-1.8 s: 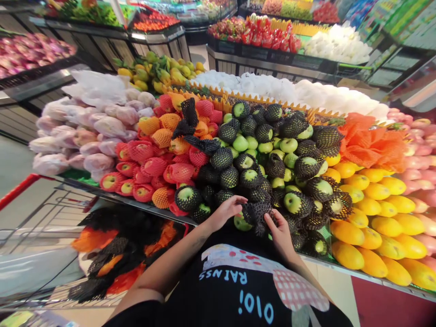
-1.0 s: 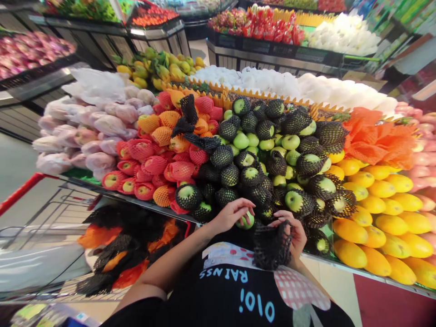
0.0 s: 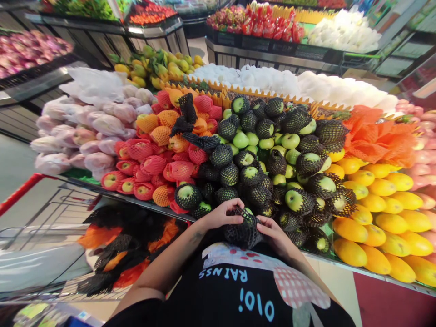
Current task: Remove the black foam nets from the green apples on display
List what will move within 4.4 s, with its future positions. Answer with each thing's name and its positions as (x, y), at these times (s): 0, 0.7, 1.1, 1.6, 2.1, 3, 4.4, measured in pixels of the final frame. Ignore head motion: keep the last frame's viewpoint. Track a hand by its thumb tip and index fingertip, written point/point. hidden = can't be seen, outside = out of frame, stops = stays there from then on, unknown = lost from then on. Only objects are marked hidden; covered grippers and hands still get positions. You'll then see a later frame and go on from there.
green apple: (246, 217) (244, 221) (247, 218) (248, 215) (251, 216) (269, 206) (231, 132)
black foam net: (243, 230) (244, 223) (247, 221) (253, 220) (254, 218) (265, 206) (231, 132)
left hand: (245, 220)/(241, 212) (238, 207)/(236, 210) (242, 204)/(242, 211) unknown
right hand: (257, 225)/(252, 224) (254, 213)/(258, 216) (260, 211)/(261, 215) (264, 207)/(266, 210) (263, 229)/(261, 204) (263, 216)/(265, 193) (245, 142)/(241, 136)

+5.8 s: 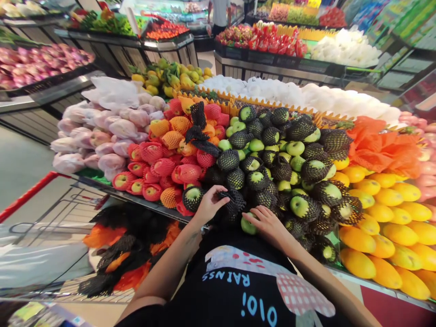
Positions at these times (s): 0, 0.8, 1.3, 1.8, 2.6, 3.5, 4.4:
green apple: (249, 224) (252, 217) (252, 217) (252, 217) (252, 223) (248, 211) (242, 209)
black foam net: (231, 205) (247, 231) (261, 230) (252, 224) (252, 226) (249, 214) (244, 208)
left hand: (229, 197)/(225, 190) (250, 216)/(253, 220) (241, 213)/(233, 217) (244, 215)/(245, 218) (243, 213)/(240, 221) (238, 204)/(250, 213) (233, 201)/(244, 208)
right hand: (261, 225)/(242, 215) (256, 231)/(260, 225) (276, 218)/(279, 224) (260, 220)/(258, 215) (259, 213)/(259, 222) (264, 222)/(260, 205) (255, 220)/(255, 219)

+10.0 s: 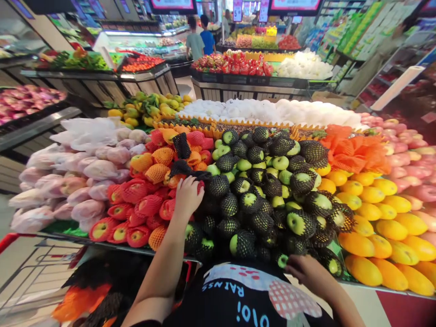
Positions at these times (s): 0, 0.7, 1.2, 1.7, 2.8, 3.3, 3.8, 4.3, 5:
black foam net: (200, 176) (236, 232) (230, 227) (209, 217) (214, 222) (231, 240) (238, 278) (240, 262) (241, 223)
green apple: hidden hidden (283, 200) (255, 221) (238, 224) stops
left hand: (202, 187)/(202, 183) (238, 244)/(231, 245) (228, 247)/(227, 244) (196, 230)/(201, 224) (202, 231)/(204, 231) (219, 247)/(218, 244) (246, 267)/(252, 248) (233, 242)/(229, 239) (233, 212)/(233, 214)
right hand: (286, 264)/(286, 272) (268, 201)/(279, 191) (276, 202)/(288, 195) (252, 231)/(259, 208) (234, 237)/(237, 214) (250, 241)/(249, 222) (244, 262)/(240, 260) (263, 248)/(260, 247) (251, 214)/(248, 215)

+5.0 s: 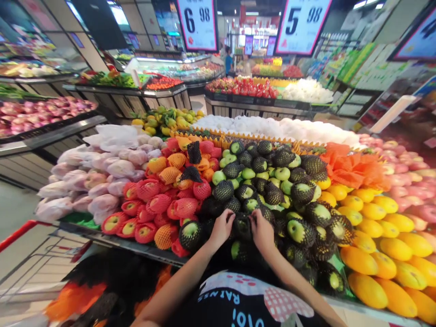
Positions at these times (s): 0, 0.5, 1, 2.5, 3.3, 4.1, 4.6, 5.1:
black foam net: (243, 225) (237, 237) (252, 262) (241, 250) (245, 255) (275, 207) (270, 214) (270, 214)
green apple: (243, 223) (240, 227) (255, 250) (245, 247) (246, 253) (275, 207) (270, 214) (270, 214)
left hand: (235, 214)/(236, 217) (239, 218)/(238, 225) (250, 247)/(256, 243) (247, 250)/(255, 229) (248, 233)/(246, 226) (221, 232)/(227, 229) (214, 211)/(218, 211) (211, 175)/(215, 173)
right hand: (252, 217)/(250, 218) (257, 222)/(256, 221) (262, 230)/(262, 229) (251, 252)/(261, 230) (251, 260)/(258, 229) (278, 214)/(277, 203) (269, 230)/(268, 207) (257, 266)/(232, 252)

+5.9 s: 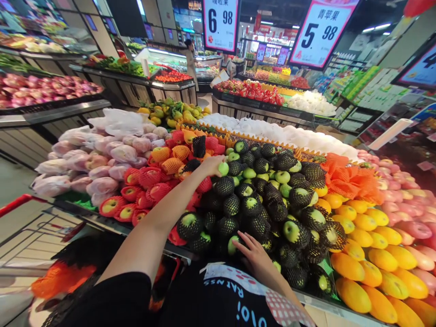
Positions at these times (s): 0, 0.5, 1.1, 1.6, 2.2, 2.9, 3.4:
green apple: (223, 168) (243, 216) (240, 218) stops
black foam net: (193, 164) (193, 164) (193, 164) (216, 172) (239, 240) (247, 247) (241, 249)
left hand: (221, 177)/(224, 164) (248, 215)/(241, 206) (222, 175)/(218, 175) (214, 181)/(214, 180) (232, 236)/(232, 229) (232, 250)/(256, 228) (235, 249)/(244, 225)
right hand: (248, 259)/(232, 242) (241, 254)/(265, 227) (245, 248)/(272, 228) (279, 237)/(273, 215) (266, 243)/(252, 223) (264, 238)/(262, 240) (253, 248)/(252, 242)

